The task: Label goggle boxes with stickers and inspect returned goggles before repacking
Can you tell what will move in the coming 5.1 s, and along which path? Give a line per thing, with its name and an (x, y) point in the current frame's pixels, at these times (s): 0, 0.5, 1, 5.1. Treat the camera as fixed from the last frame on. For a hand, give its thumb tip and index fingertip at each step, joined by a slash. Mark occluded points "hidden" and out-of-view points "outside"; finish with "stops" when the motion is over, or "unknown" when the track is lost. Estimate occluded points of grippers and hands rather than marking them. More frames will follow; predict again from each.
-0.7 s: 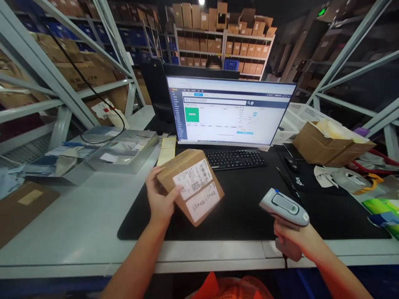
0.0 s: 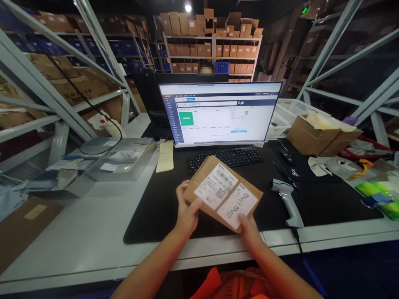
small cardboard shipping box with white labels: (223, 194) (229, 193) (194, 207) hidden
left hand: (199, 198)/(188, 187) (201, 203)/(201, 179) (163, 215)/(169, 205) unknown
right hand: (239, 216)/(239, 199) (255, 200)/(248, 187) (244, 195)/(233, 183) (321, 209)/(322, 201)

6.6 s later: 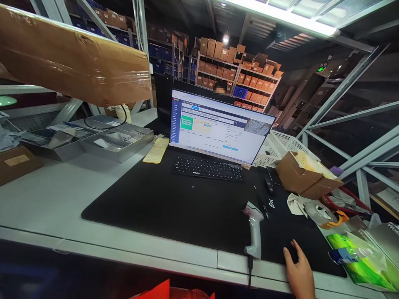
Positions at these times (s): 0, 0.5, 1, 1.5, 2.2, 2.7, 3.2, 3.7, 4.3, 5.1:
black utility knife: (260, 202) (260, 202) (260, 202) (260, 202) (260, 196) (258, 198) (259, 196) (266, 200) (204, 242) (243, 210)
right hand: (285, 248)/(292, 241) (286, 248)/(292, 241) (274, 243)/(278, 227) (195, 234)/(224, 193) (261, 204)/(263, 205) (258, 203)/(265, 206) (259, 203)/(263, 205) (266, 210)/(260, 211) (210, 252)/(207, 236) (243, 217)/(242, 213)

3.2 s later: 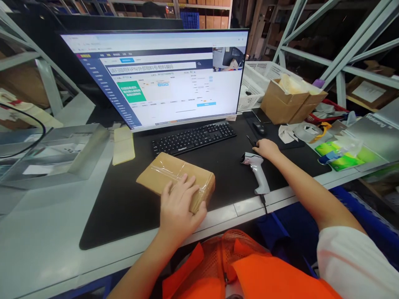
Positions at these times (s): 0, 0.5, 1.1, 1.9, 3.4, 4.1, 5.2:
small cardboard shipping box with white labels: (177, 181) (171, 183) (175, 182) (175, 184) (167, 194) (165, 190) (184, 187)
black utility knife: (252, 142) (262, 144) (217, 211) (242, 164) (217, 205) (211, 204) (213, 164)
left hand: (200, 200)/(200, 190) (195, 209)/(194, 197) (194, 210)/(195, 201) (188, 215)/(187, 204) (163, 216)/(161, 199) (191, 211)/(186, 195) (159, 214)/(146, 193)
right hand: (254, 149)/(257, 148) (264, 154)/(258, 156) (226, 215)/(218, 203) (245, 170)/(242, 165) (224, 207)/(222, 201) (219, 202)/(218, 194) (215, 170)/(207, 161)

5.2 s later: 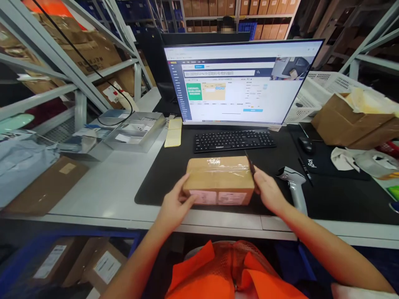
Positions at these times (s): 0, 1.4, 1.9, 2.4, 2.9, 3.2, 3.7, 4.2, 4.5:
black utility knife: (251, 167) (225, 180) (293, 162) (250, 170) (265, 165) (253, 169) (266, 163) (259, 181) (234, 179)
left hand: (196, 196)/(188, 176) (203, 205)/(209, 195) (204, 207)/(208, 194) (233, 165)/(234, 150) (236, 164)/(239, 149) (231, 165)/(237, 150) (232, 166)/(234, 149) (219, 177)/(228, 154) (212, 180)/(213, 156)
right hand: (253, 173)/(245, 163) (238, 187)/(233, 177) (300, 167)/(299, 163) (260, 176)/(253, 170) (278, 170)/(269, 163) (264, 176)/(258, 169) (283, 167)/(278, 161) (273, 188)/(264, 179) (250, 184)/(242, 177)

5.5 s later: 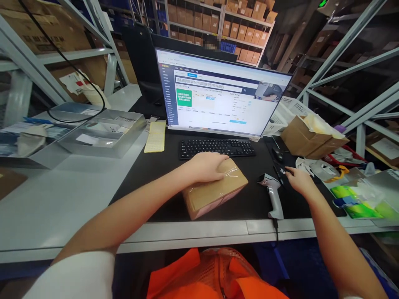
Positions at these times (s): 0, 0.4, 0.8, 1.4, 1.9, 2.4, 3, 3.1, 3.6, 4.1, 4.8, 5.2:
left hand: (224, 176)/(227, 160) (228, 176)/(234, 165) (227, 164)/(231, 158) (212, 156)/(212, 159) (170, 183)/(173, 192) (175, 196)/(168, 213) (215, 192)/(219, 195) (216, 194)/(219, 197) (190, 199)/(191, 204) (175, 200)/(160, 177) (159, 189)/(161, 185) (153, 211)/(151, 223)
right hand: (286, 171)/(283, 169) (283, 175)/(285, 172) (235, 197)/(230, 177) (249, 200)/(240, 194) (248, 205)/(240, 193) (244, 169)/(237, 175) (246, 191)/(237, 186) (245, 191)/(235, 185) (248, 191)/(234, 186) (256, 175)/(257, 172) stops

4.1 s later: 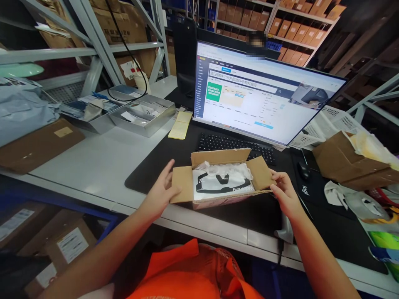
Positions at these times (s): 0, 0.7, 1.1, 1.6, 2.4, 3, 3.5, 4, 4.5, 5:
small cardboard shipping box with white labels: (223, 181) (226, 181) (225, 181) (224, 180) (232, 183) (207, 179) (193, 178) (197, 189) (199, 184) (194, 189)
white goggle box in clear plastic wrap: (223, 181) (223, 181) (223, 181) (223, 181) (230, 188) (231, 187) (232, 187) (229, 198) (227, 208) (230, 199)
left hand: (183, 185)/(175, 161) (171, 170)/(174, 168) (162, 188)/(159, 198) unknown
right hand: (270, 185)/(273, 182) (269, 185)/(271, 182) (268, 186)/(271, 182) (268, 169)/(263, 167) (242, 169)/(238, 172) (233, 174)/(236, 182) (236, 185)/(235, 194) (223, 191)/(223, 190) (224, 188)/(226, 195) (226, 191)/(231, 201)

